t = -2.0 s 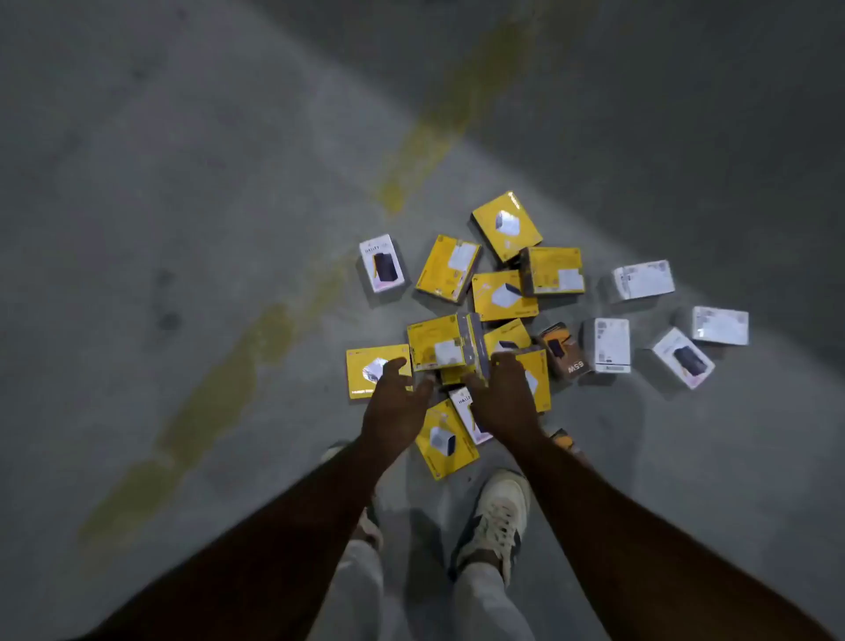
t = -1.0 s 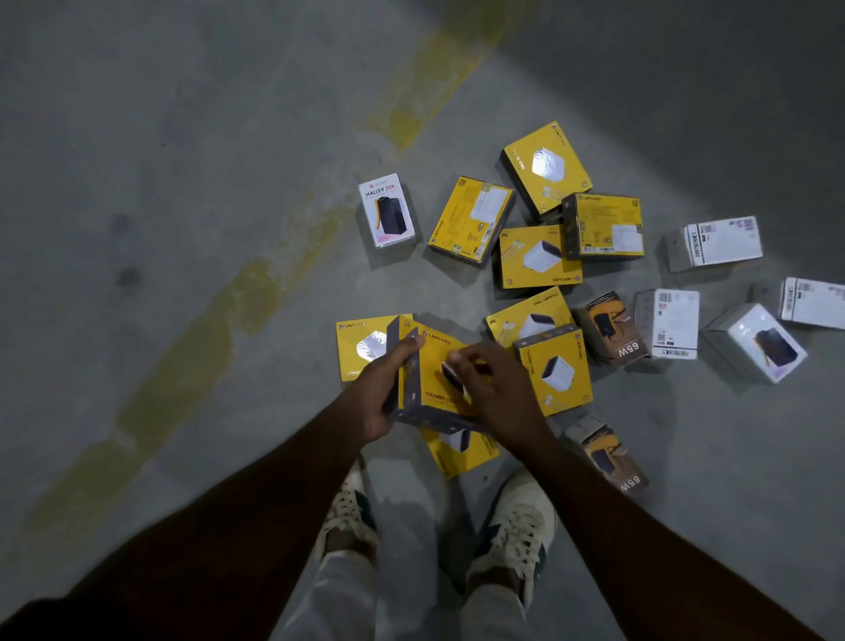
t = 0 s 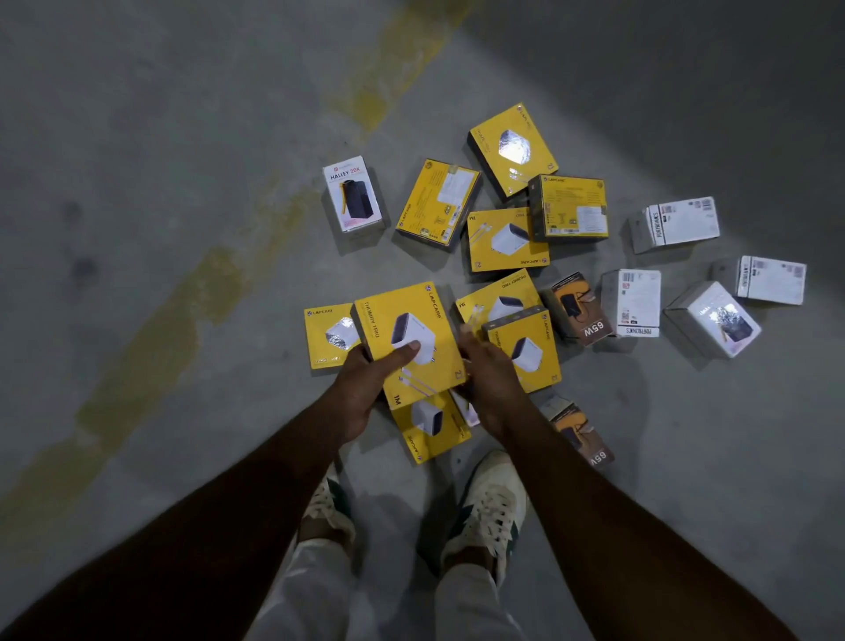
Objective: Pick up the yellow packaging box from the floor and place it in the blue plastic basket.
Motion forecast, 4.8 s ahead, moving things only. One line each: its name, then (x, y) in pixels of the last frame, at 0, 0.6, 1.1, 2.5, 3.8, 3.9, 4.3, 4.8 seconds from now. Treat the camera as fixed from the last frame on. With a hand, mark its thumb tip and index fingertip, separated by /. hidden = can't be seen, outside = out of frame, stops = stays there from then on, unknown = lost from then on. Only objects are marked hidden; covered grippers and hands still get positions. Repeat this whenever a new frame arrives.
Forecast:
yellow packaging box: (409, 344) (399, 377) (434, 299) hidden hidden hidden hidden hidden
yellow packaging box: (526, 352) (513, 356) (510, 318) hidden hidden hidden hidden hidden
left hand: (417, 353)/(412, 340) (407, 383)/(401, 370) (437, 297)/(448, 300) unknown
right hand: (453, 333)/(454, 350) (496, 361)/(521, 336) (513, 312)/(505, 311) unknown

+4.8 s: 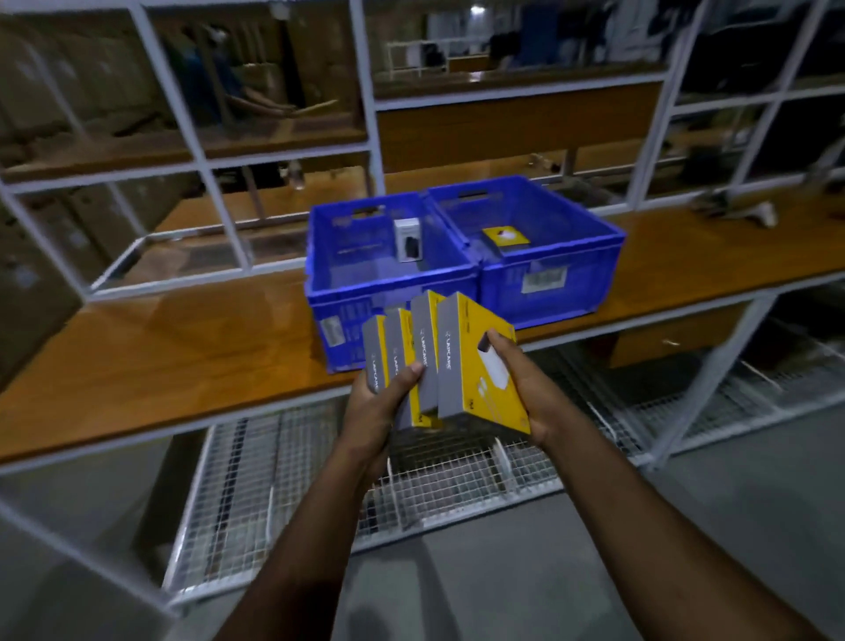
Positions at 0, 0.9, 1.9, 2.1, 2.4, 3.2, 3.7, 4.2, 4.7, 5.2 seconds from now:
yellow packaging box: (400, 363) (518, 201) (531, 263) (529, 259) hidden hidden hidden hidden hidden hidden
yellow packaging box: (376, 354) (484, 184) hidden hidden hidden hidden hidden hidden hidden hidden
yellow packaging box: (479, 363) (574, 181) (569, 255) (570, 248) (581, 234) hidden hidden hidden hidden hidden
yellow packaging box: (428, 346) (543, 169) (550, 256) (549, 254) hidden hidden hidden hidden hidden hidden
left hand: (421, 373)/(406, 356) (513, 175)/(487, 197) (531, 254)/(515, 265) (520, 238)/(509, 250) (497, 223)/(490, 231) (343, 451)/(320, 461) outside unknown
right hand: (483, 333)/(463, 344) (585, 164)/(569, 171) (559, 245)/(558, 238) (545, 233)/(548, 227) (507, 225)/(510, 219) (361, 429)/(347, 414) outside outside unknown

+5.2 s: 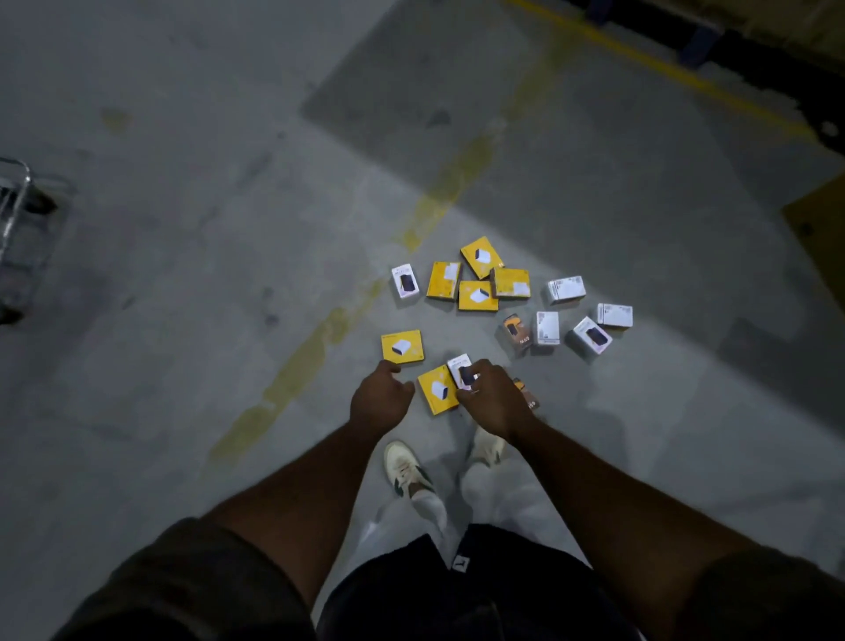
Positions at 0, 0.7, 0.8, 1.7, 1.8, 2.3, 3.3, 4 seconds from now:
yellow packaging box: (403, 346) (403, 346) (403, 346) (415, 360) (413, 362) (424, 340) (411, 300) (395, 311)
yellow packaging box: (440, 389) (440, 389) (440, 389) (423, 389) (418, 392) (446, 338) (419, 319) (406, 329)
left hand: (412, 380)/(398, 369) (414, 357)/(402, 342) (412, 365)/(403, 345) (424, 363)/(408, 353) (422, 362)/(407, 355) (430, 334)/(422, 337) (413, 299)/(413, 298) (399, 306)/(395, 307)
right hand: (458, 393)/(467, 382) (440, 368)/(460, 364) (438, 377)/(458, 379) (422, 367)/(444, 377) (421, 366)/(437, 379) (445, 328)/(446, 334) (433, 285)/(458, 290) (422, 285)/(458, 283)

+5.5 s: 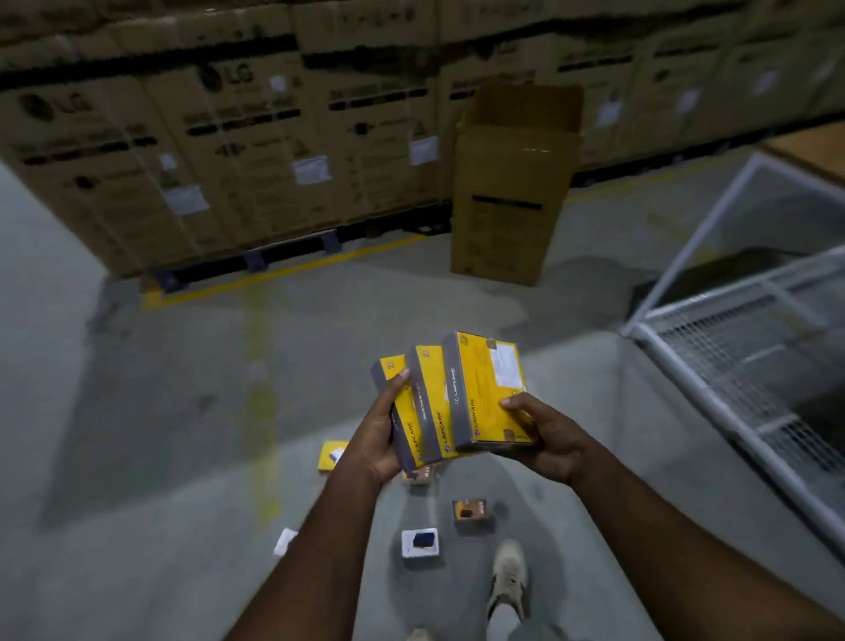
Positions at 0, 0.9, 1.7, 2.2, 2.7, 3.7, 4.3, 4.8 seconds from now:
yellow packaging box: (430, 402) outside outside outside hidden hidden hidden hidden
yellow packaging box: (397, 410) outside outside outside hidden hidden hidden hidden
yellow packaging box: (486, 390) outside outside hidden hidden hidden hidden hidden
left hand: (426, 377)/(448, 384) outside outside unknown
right hand: (505, 410)/(495, 398) outside unknown

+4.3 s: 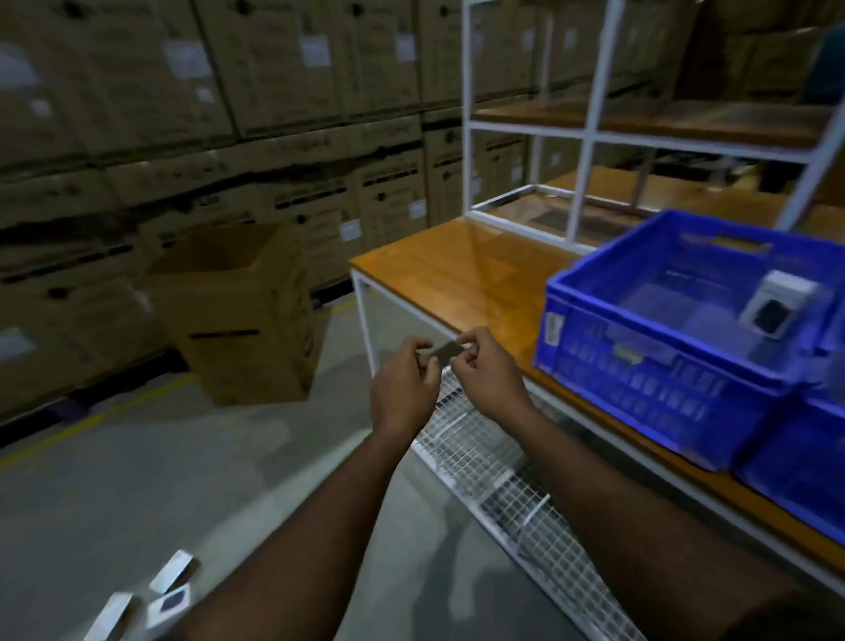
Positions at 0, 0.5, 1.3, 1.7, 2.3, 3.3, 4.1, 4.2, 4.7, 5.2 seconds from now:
left hand: (433, 358)/(431, 344) (186, 541)/(186, 532) outside outside outside outside outside outside outside outside
right hand: (458, 356)/(459, 342) (254, 516)/(260, 492) (92, 574)/(92, 561) (40, 578)/(48, 565) outside outside outside outside outside outside

